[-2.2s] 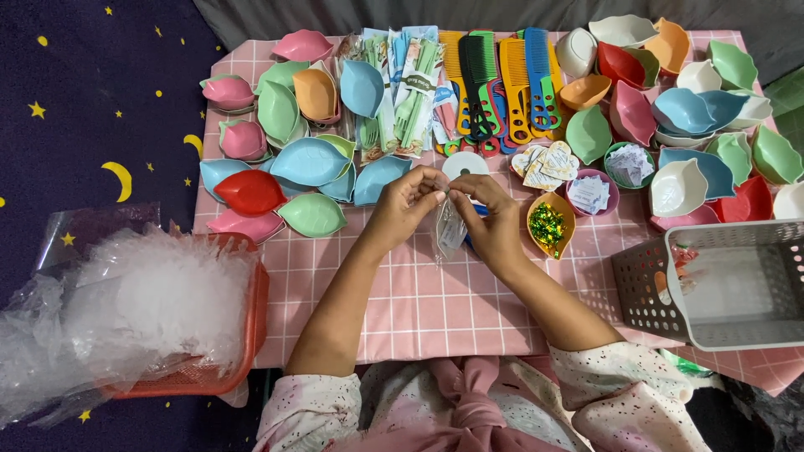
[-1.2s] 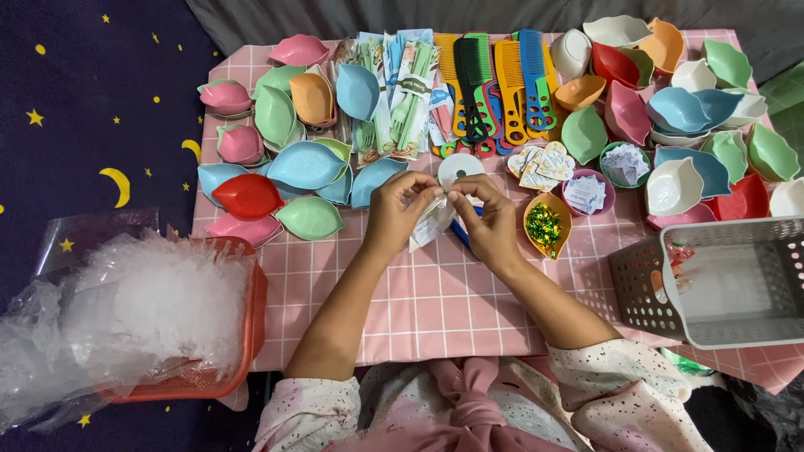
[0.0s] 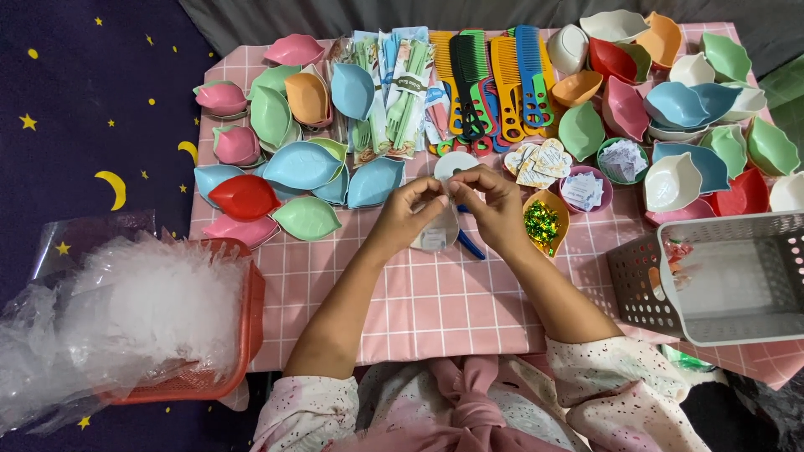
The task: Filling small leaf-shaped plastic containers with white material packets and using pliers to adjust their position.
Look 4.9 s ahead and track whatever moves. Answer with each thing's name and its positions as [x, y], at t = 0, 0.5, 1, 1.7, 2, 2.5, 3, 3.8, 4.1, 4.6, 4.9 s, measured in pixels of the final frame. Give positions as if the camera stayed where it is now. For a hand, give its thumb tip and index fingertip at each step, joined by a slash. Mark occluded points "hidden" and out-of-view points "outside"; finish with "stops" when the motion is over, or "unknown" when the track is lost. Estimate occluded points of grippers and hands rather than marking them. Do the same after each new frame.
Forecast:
white leaf dish in clear wrapper: [436, 229] [438, 216] [445, 225] [439, 204] [438, 205] [444, 199] [450, 197] [457, 205] [455, 208] [447, 210] [444, 217]
left hand: [447, 200]/[450, 195] [441, 188]/[439, 189] [463, 203]/[460, 200] [427, 176]/[424, 172] [421, 174]/[418, 174] [426, 192]/[431, 166] [427, 192]/[428, 189] [436, 193]/[448, 194] [441, 197]/[447, 195] [440, 203]/[443, 202] [439, 200]/[441, 188]
right hand: [447, 186]/[446, 183] [454, 182]/[451, 185] [450, 189]/[447, 185] [419, 224]/[442, 175] [420, 222]/[434, 182] [428, 209]/[438, 180] [431, 213]/[444, 191] [446, 197]/[448, 191] [446, 204]/[454, 197] [446, 202]/[452, 200] [447, 197]/[447, 193]

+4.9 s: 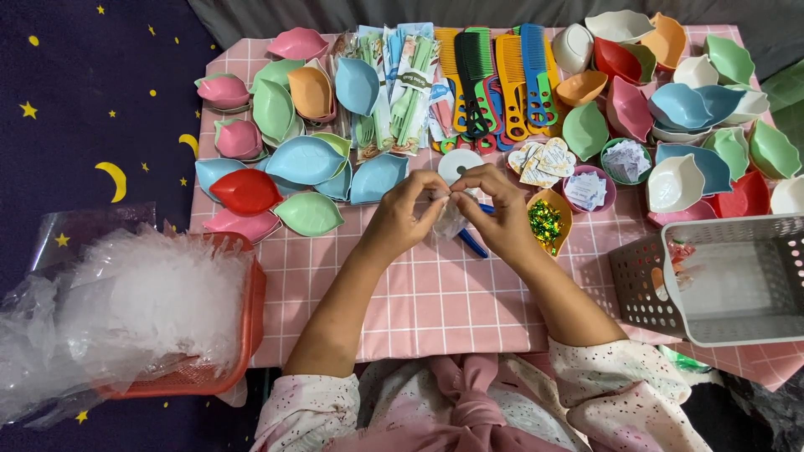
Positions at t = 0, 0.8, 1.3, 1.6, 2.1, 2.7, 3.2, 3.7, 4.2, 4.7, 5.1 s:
white leaf dish in clear wrapper: [448, 216] [446, 217] [446, 234] [443, 230] [443, 240] [429, 205] [440, 191] [443, 181] [433, 185] [440, 203] [427, 216]
left hand: [444, 198]/[446, 186] [457, 199]/[460, 190] [463, 199]/[458, 192] [461, 202]/[459, 196] [467, 210]/[464, 201] [418, 170]/[409, 172] [400, 164]/[398, 168] [396, 160]/[399, 161] [391, 155]/[395, 148] [417, 166]/[421, 162] [425, 170]/[420, 157]
right hand: [453, 195]/[452, 191] [459, 185]/[458, 185] [467, 180]/[464, 182] [466, 187]/[460, 169] [453, 188]/[451, 187] [417, 239]/[440, 171] [447, 225]/[446, 161] [450, 210]/[461, 154] [431, 214]/[448, 157] [429, 186]/[428, 176] [427, 183]/[431, 169]

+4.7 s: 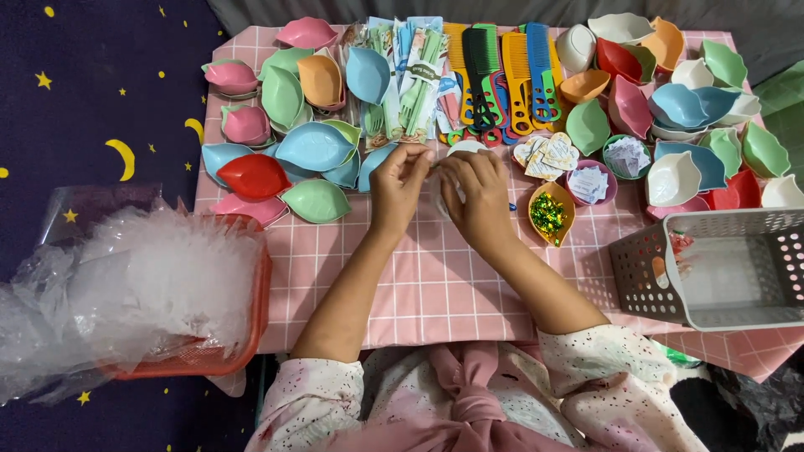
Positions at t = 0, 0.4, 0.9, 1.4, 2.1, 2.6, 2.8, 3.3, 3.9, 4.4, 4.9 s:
white leaf dish in clear wrapper: [450, 191] [437, 203] [440, 203] [442, 213] [451, 219] [457, 208] [451, 223] [472, 220] [737, 274] [703, 286] [699, 272]
left hand: [428, 153]/[432, 150] [436, 158]/[431, 146] [447, 175]/[440, 152] [451, 177]/[443, 154] [458, 183]/[450, 163] [449, 168]/[446, 157] [449, 168]/[448, 165] [458, 173]/[459, 165] [303, 135]/[330, 136] [299, 140]/[324, 144] [293, 140]/[318, 145]
right hand: [440, 174]/[439, 164] [437, 171]/[442, 158] [448, 165]/[448, 163] [455, 166]/[456, 166] [451, 168]/[459, 171] [453, 184]/[456, 176] [441, 192]/[452, 182] [459, 192]/[470, 185] [767, 264]/[782, 262] [680, 277]/[696, 281] [688, 301]/[677, 247]

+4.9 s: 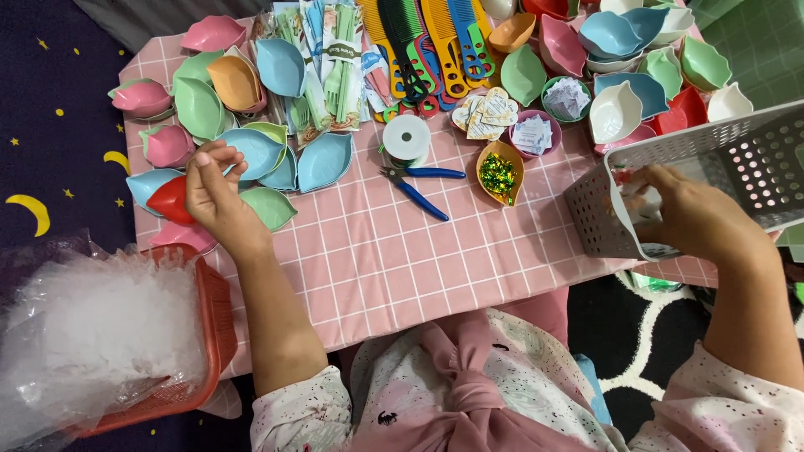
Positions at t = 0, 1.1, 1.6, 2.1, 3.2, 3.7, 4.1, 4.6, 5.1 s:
light blue leaf dish: [279, 68] [279, 68] [279, 68] [279, 68] [279, 68] [279, 68] [283, 70] [360, 84] [389, 99]
clear plastic bag: hidden hidden hidden hidden [131, 312] [110, 347] [272, 335] [382, 240] [370, 210]
left hand: [200, 159]/[233, 157] [202, 159]/[232, 157] [201, 159]/[231, 158] [182, 195]/[198, 181] [149, 329]/[154, 337] [93, 378]/[106, 388] [230, 402]/[226, 386] [376, 187]/[375, 187] [367, 159]/[369, 160]
right hand: [644, 235]/[626, 183] [658, 215]/[631, 171] [634, 197]/[627, 172] [522, 232]/[529, 226] [428, 161]/[436, 160] [307, 95]/[299, 83] [308, 80]/[319, 89] [400, 63]/[387, 41] [417, 54]/[400, 54]

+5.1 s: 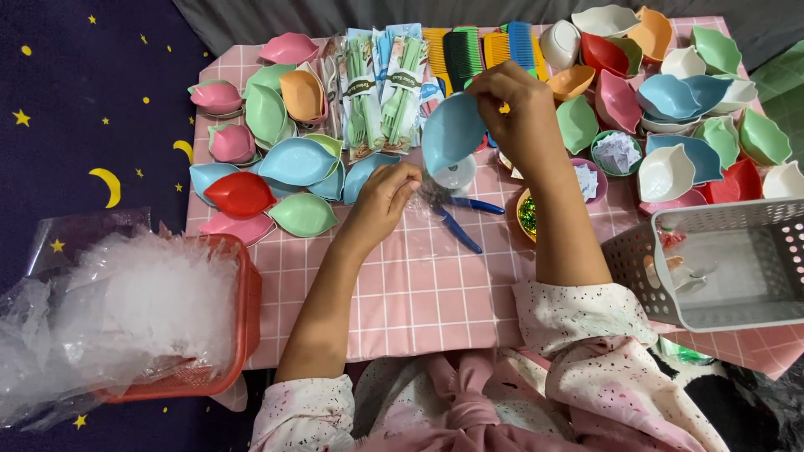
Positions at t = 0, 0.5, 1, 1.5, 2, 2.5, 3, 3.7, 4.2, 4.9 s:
light blue leaf dish: [452, 133] [425, 171] [416, 184] [416, 201] [421, 228] [422, 226] [423, 226] [422, 227] [423, 227] [432, 232]
clear plastic bag: [412, 232] [397, 235] [400, 235] [411, 240] [414, 242] [419, 241] [418, 241] [417, 242] [418, 241] [424, 247]
left hand: [417, 184]/[419, 185] [407, 181]/[395, 162] [405, 195]/[407, 169] [400, 203]/[406, 173] [407, 206]/[417, 195] [405, 201]/[417, 196] [403, 201]/[416, 195] [404, 201]/[418, 194] [406, 202]/[419, 197] [417, 210]/[428, 203]
right hand: [484, 95]/[468, 93] [445, 134]/[429, 132] [432, 149]/[422, 148] [431, 164]/[421, 161] [442, 186]/[430, 186] [594, 152]/[590, 149] [587, 187]/[590, 178] [595, 175]/[590, 167] [591, 179]/[587, 173] [542, 166]/[537, 148]

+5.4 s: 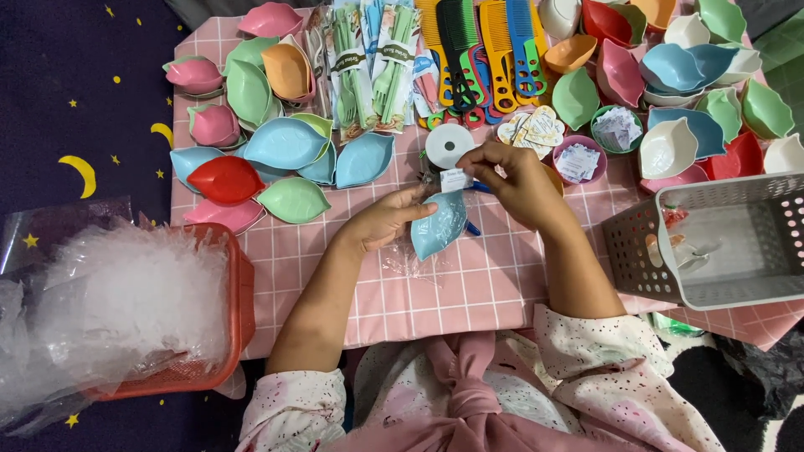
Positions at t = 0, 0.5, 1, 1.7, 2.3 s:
clear plastic bag: [426, 239] [427, 241] [427, 238] [440, 213] [435, 228]
small white paper label: [454, 180] [447, 205] [437, 221] [434, 221] [420, 248]
left hand: [438, 208]/[446, 189] [436, 200]/[444, 191] [433, 192]/[444, 181] [421, 175]/[444, 157] [435, 205]/[450, 207]
right hand: [470, 168]/[461, 167] [459, 196]/[453, 191] [445, 193]/[448, 195] [455, 191]/[458, 187] [461, 203]/[453, 167]

